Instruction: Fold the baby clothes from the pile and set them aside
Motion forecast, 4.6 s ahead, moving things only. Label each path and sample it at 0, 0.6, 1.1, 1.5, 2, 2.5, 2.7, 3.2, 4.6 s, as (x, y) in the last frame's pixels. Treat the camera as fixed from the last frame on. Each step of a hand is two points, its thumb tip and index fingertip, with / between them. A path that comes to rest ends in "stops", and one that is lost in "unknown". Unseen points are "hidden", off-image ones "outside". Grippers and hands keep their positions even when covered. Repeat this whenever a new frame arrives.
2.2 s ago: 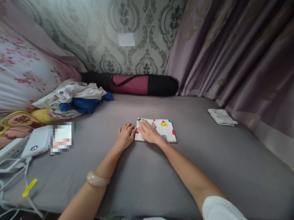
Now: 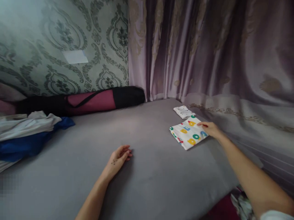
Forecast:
folded white garment with colorful letters: (190, 132) (201, 125) stops
left hand: (131, 151)/(130, 147) (131, 151)/(131, 148) (131, 150)/(131, 149) (132, 150)/(131, 148) (132, 150)/(131, 148) (131, 151)/(131, 148) (130, 150)/(131, 148) (131, 151)/(132, 149) (25, 143)/(23, 139)
right hand: (203, 127)/(197, 126) (215, 123)/(210, 120) (213, 124)/(210, 118) (195, 120)/(197, 117) (188, 122)/(192, 120) (177, 123)/(180, 121) (178, 123)/(180, 121) (154, 130)/(155, 125) (139, 143)/(139, 135)

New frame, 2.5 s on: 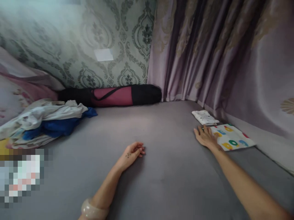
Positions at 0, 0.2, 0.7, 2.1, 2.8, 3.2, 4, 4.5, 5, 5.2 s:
white long-sleeved baby shirt: (55, 112) (55, 112) (55, 112) (55, 112) (64, 111) (107, 120) (143, 131) (145, 136) (143, 132) (144, 132)
left hand: (144, 149)/(144, 146) (144, 148)/(144, 146) (144, 148)/(145, 147) (63, 125)/(62, 122) (76, 114)/(77, 106) (101, 104)/(109, 97) (142, 112)/(151, 112) (145, 129)/(145, 121) (124, 120)/(127, 119) (111, 122)/(114, 119)
right hand: (195, 129)/(198, 127) (196, 128)/(198, 127) (169, 132)/(170, 127) (152, 142)/(153, 134) (152, 142)/(153, 134) (152, 141)/(152, 134) (150, 136)/(151, 134) (153, 138)/(151, 131) (167, 140)/(162, 136) (175, 127)/(168, 121)

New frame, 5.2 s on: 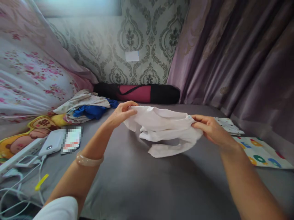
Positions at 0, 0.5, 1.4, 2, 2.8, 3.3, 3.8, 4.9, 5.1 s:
white long-sleeved baby shirt: (161, 125) (158, 132) (161, 111) (158, 108) (158, 107) (159, 108) (154, 148) (154, 142) (154, 143)
left hand: (137, 112)/(139, 110) (134, 114)/(132, 118) (136, 85)/(135, 88) (136, 86)/(135, 87) (136, 83)/(136, 84) (116, 77)/(116, 72) (135, 106)/(135, 107) (140, 114)/(140, 114) (140, 115)/(140, 115)
right hand: (192, 125)/(185, 119) (179, 118)/(177, 118) (186, 90)/(183, 91) (185, 98)/(184, 96) (185, 85)/(185, 87) (209, 87)/(207, 82) (177, 109)/(177, 109) (170, 118)/(169, 119) (170, 118)/(169, 119)

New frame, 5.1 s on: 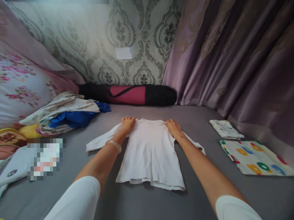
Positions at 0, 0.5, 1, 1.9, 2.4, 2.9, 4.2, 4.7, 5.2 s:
white long-sleeved baby shirt: (151, 151) (150, 151) (150, 151) (144, 149) (147, 149) (146, 148) (148, 149) (152, 151) (151, 152)
left hand: (134, 120)/(134, 120) (146, 128)/(145, 122) (161, 129)/(162, 127) (173, 131)/(172, 126) (173, 131)/(172, 126) (178, 133)/(174, 127) (180, 134)/(173, 127) (123, 156)/(122, 152) (123, 178)/(124, 168)
right hand: (167, 123)/(167, 124) (154, 128)/(157, 123) (195, 138)/(199, 143) (195, 136)/(196, 138) (210, 138)/(211, 139) (214, 137)/(212, 137) (216, 140)/(213, 139) (196, 143)/(196, 145) (180, 190)/(178, 172)

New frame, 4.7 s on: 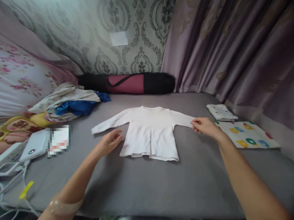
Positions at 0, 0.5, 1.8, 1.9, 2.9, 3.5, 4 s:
left hand: (124, 135)/(124, 133) (126, 152)/(126, 145) (134, 134)/(132, 138) (149, 129)/(149, 132) (174, 120)/(173, 121) (177, 123)/(176, 123) (174, 123)/(177, 124)
right hand: (192, 123)/(191, 125) (174, 160)/(173, 147) (179, 146)/(181, 151) (177, 146)/(179, 151) (178, 150)/(175, 147) (187, 142)/(186, 146) (208, 126)/(207, 126)

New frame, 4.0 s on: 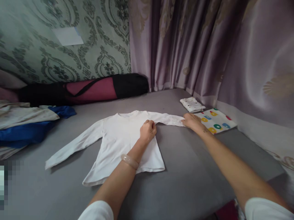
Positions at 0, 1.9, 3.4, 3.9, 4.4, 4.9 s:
white long-sleeved baby shirt: (125, 142) (132, 144) hidden (134, 139) (133, 138) (121, 146)
left hand: (153, 126)/(155, 125) (123, 130)/(126, 126) unknown
right hand: (183, 120)/(183, 120) (140, 119)/(141, 117) (102, 125)/(105, 119) (101, 126)/(105, 119) (100, 127)/(104, 120) (103, 124)/(106, 118)

